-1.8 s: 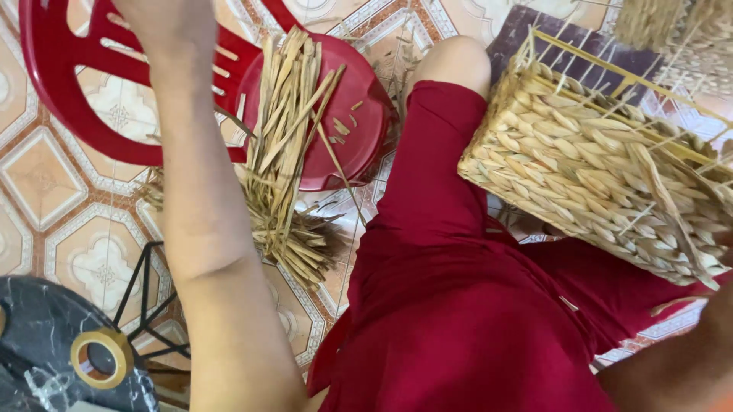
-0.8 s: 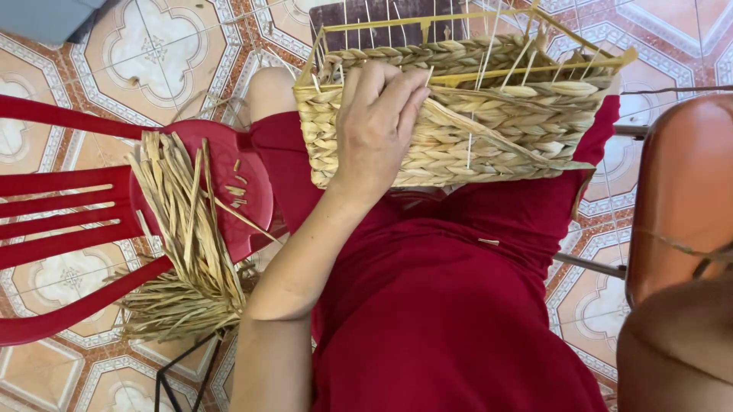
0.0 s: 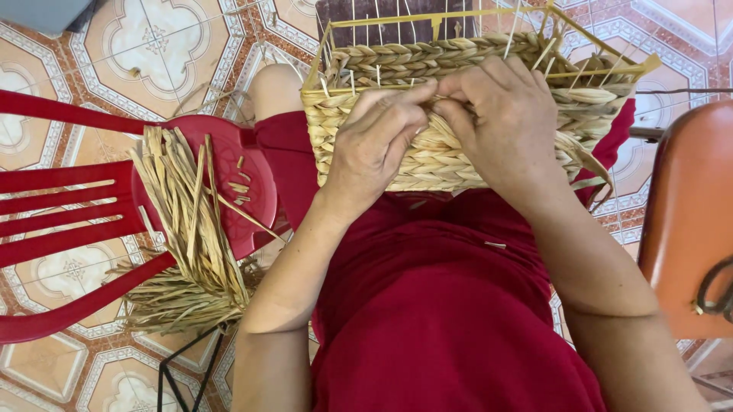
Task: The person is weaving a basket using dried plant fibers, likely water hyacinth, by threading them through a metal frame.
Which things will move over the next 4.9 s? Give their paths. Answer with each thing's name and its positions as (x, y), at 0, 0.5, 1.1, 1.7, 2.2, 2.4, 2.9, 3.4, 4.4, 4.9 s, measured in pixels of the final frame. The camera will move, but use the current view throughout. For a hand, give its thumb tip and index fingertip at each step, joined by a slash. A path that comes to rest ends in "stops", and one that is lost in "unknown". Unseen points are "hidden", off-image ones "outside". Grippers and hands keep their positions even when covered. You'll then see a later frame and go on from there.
long dried water hyacinth strand: (570, 149) (487, 122) (516, 80) (386, 61) (383, 75) (381, 75) (379, 78) (493, 54) (521, 55) (514, 61)
left hand: (428, 122)/(421, 120) (430, 96)/(426, 67) (444, 119)/(441, 105) (437, 134)/(440, 124) (436, 130)/(434, 116) (435, 135)/(433, 119) (430, 137)/(430, 116) (426, 114)/(433, 73) (491, 97)/(493, 92) (507, 119)/(505, 103)
right hand: (442, 104)/(451, 95) (497, 134)/(505, 119) (560, 107)/(576, 91) (459, 104)/(459, 100) (502, 6)/(484, 8) (443, 86)/(428, 90) (442, 73)/(435, 78) (473, 9)/outside (523, 82)/(504, 87) (516, 67)/(495, 71)

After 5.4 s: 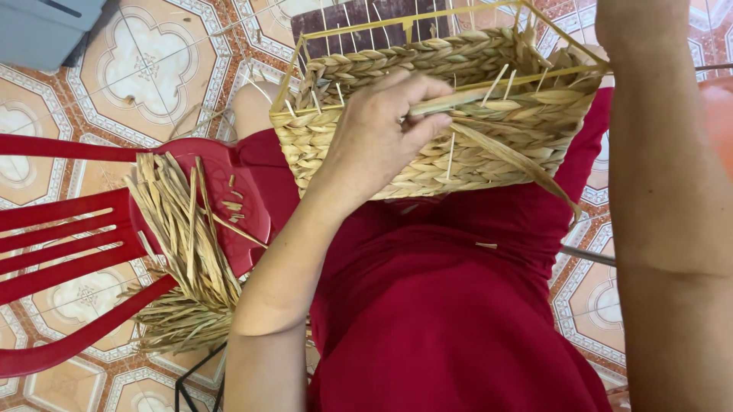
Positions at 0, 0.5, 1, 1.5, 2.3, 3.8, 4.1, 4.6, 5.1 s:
long dried water hyacinth strand: (452, 101) (367, 84) (475, 98) (548, 102) (580, 70) (569, 111) (539, 103) (510, 88) (529, 110)
left hand: (449, 121)/(445, 94) (298, 75)/(316, 79) (567, 89)/(587, 39) (428, 127)/(442, 99) (448, 97)/(439, 92) (468, 88)/(458, 83) (466, 90)/(462, 82) (466, 94)/(471, 82) (465, 87)/(466, 82)
right hand: outside/(602, 8) (556, 101)/(552, 94) (514, 119)/(518, 90) (498, 146)/(509, 142) (488, 147)/(481, 115) (528, 147)/(524, 98) (526, 189)/(545, 139) (540, 105)/(562, 97) (488, 170)/(495, 162)

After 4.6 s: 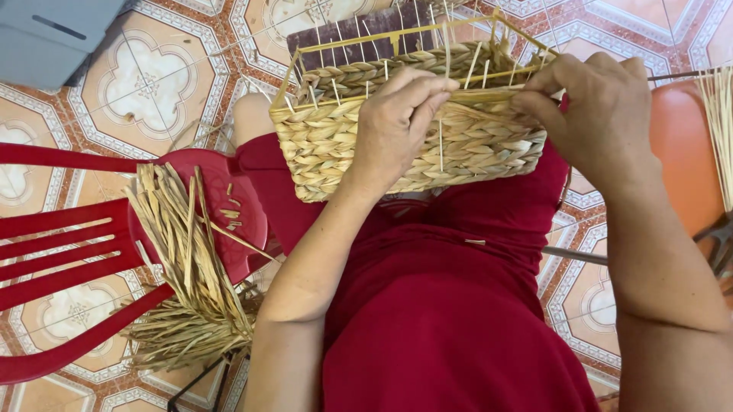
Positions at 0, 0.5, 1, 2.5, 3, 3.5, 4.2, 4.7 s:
long dried water hyacinth strand: (493, 96) (510, 115) (541, 64) (514, 95) (514, 95) (514, 95) (514, 95) hidden
long dried water hyacinth strand: hidden hidden hidden hidden hidden (152, 198) (555, 166) (654, 145)
left hand: (449, 98)/(453, 87) (448, 91)/(448, 87) (459, 93)/(451, 87) (261, 128)/(256, 112) (154, 246)/(149, 243) (162, 217)/(165, 215) (425, 165)/(430, 146) (472, 104)/(473, 87)
right hand: (518, 108)/(538, 101) (472, 167)/(478, 159) (525, 131)/(516, 104) (605, 122)/(604, 123) unknown

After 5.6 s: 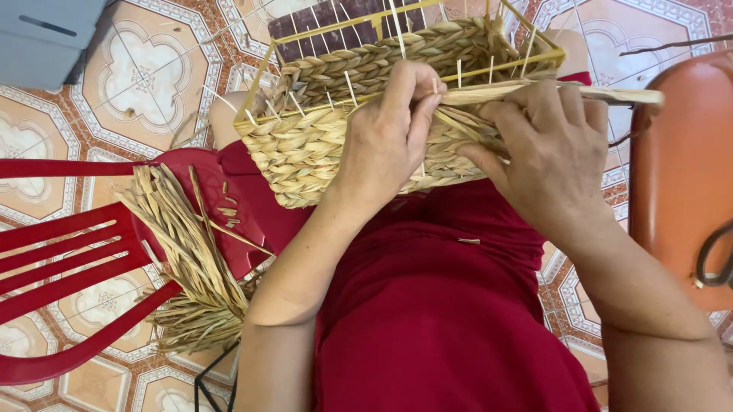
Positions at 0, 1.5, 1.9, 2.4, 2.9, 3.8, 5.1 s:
long dried water hyacinth strand: (550, 92) (513, 90) (503, 105) (480, 109) (562, 101) (543, 99) (563, 86)
left hand: (433, 93)/(424, 84) (447, 98)/(458, 78) (469, 102)/(466, 83) (462, 87)/(457, 81) (496, 117)/(491, 103) (498, 101)/(502, 94) (508, 91)/(507, 75)
right hand: (464, 138)/(488, 117) (537, 96)/(569, 93) (491, 147)/(522, 123) (488, 126)/(498, 124) (600, 98)/(603, 79) (561, 112)/(586, 87) (551, 124)/(543, 106)

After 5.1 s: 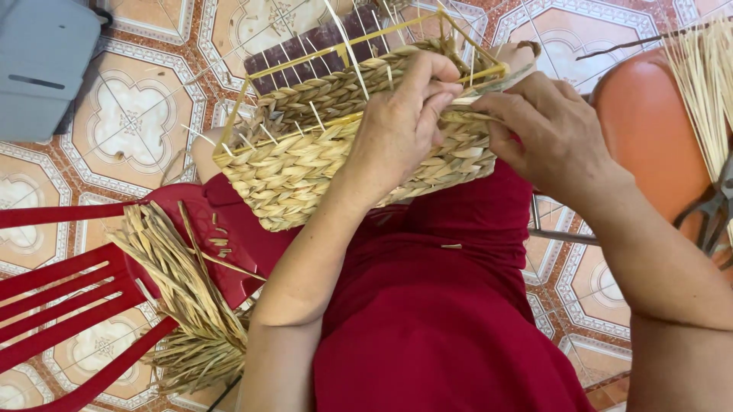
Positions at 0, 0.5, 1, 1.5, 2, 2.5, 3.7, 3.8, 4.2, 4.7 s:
long dried water hyacinth strand: (498, 82) (597, 45) (581, 79) (514, 94) (504, 84) (516, 76) (482, 36) (487, 31) (510, 21) (506, 15)
left hand: (450, 93)/(447, 79) (461, 90)/(451, 87) (471, 94)/(465, 88) (485, 89)/(488, 83) (468, 93)/(466, 64) (476, 79)/(473, 76) (485, 123)/(479, 111) (488, 123)/(481, 111) (491, 103)/(478, 90) (486, 102)/(475, 86)
right hand: (496, 118)/(484, 102) (497, 132)/(495, 102) (479, 112)/(484, 104) (517, 91)/(527, 86) (497, 134)/(517, 84) (522, 126)/(534, 91) (510, 93)/(508, 78) (519, 81)/(529, 64) (497, 60)/(504, 40) (490, 64)/(491, 43)

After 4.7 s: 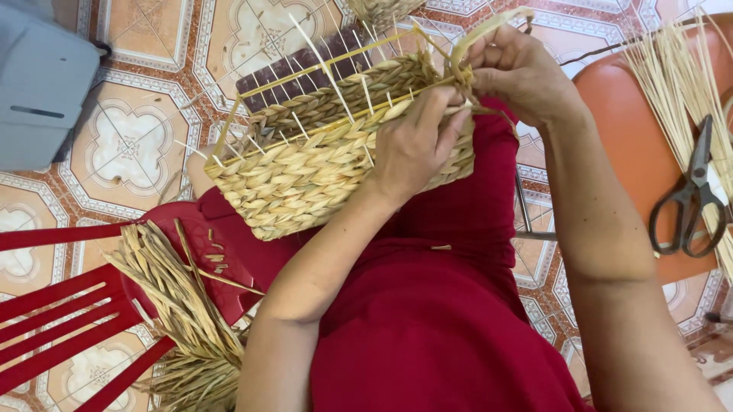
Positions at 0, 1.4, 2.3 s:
woven basket with yellow metal frame: (344, 140) (343, 162) (349, 160)
long dried water hyacinth strand: (481, 32) (560, 125) (471, 181)
left hand: (467, 113)/(454, 98) (204, 169)/(177, 151) (214, 169)/(219, 158)
right hand: (470, 77)/(470, 58) (487, 73)/(485, 68) (508, 63)/(507, 60)

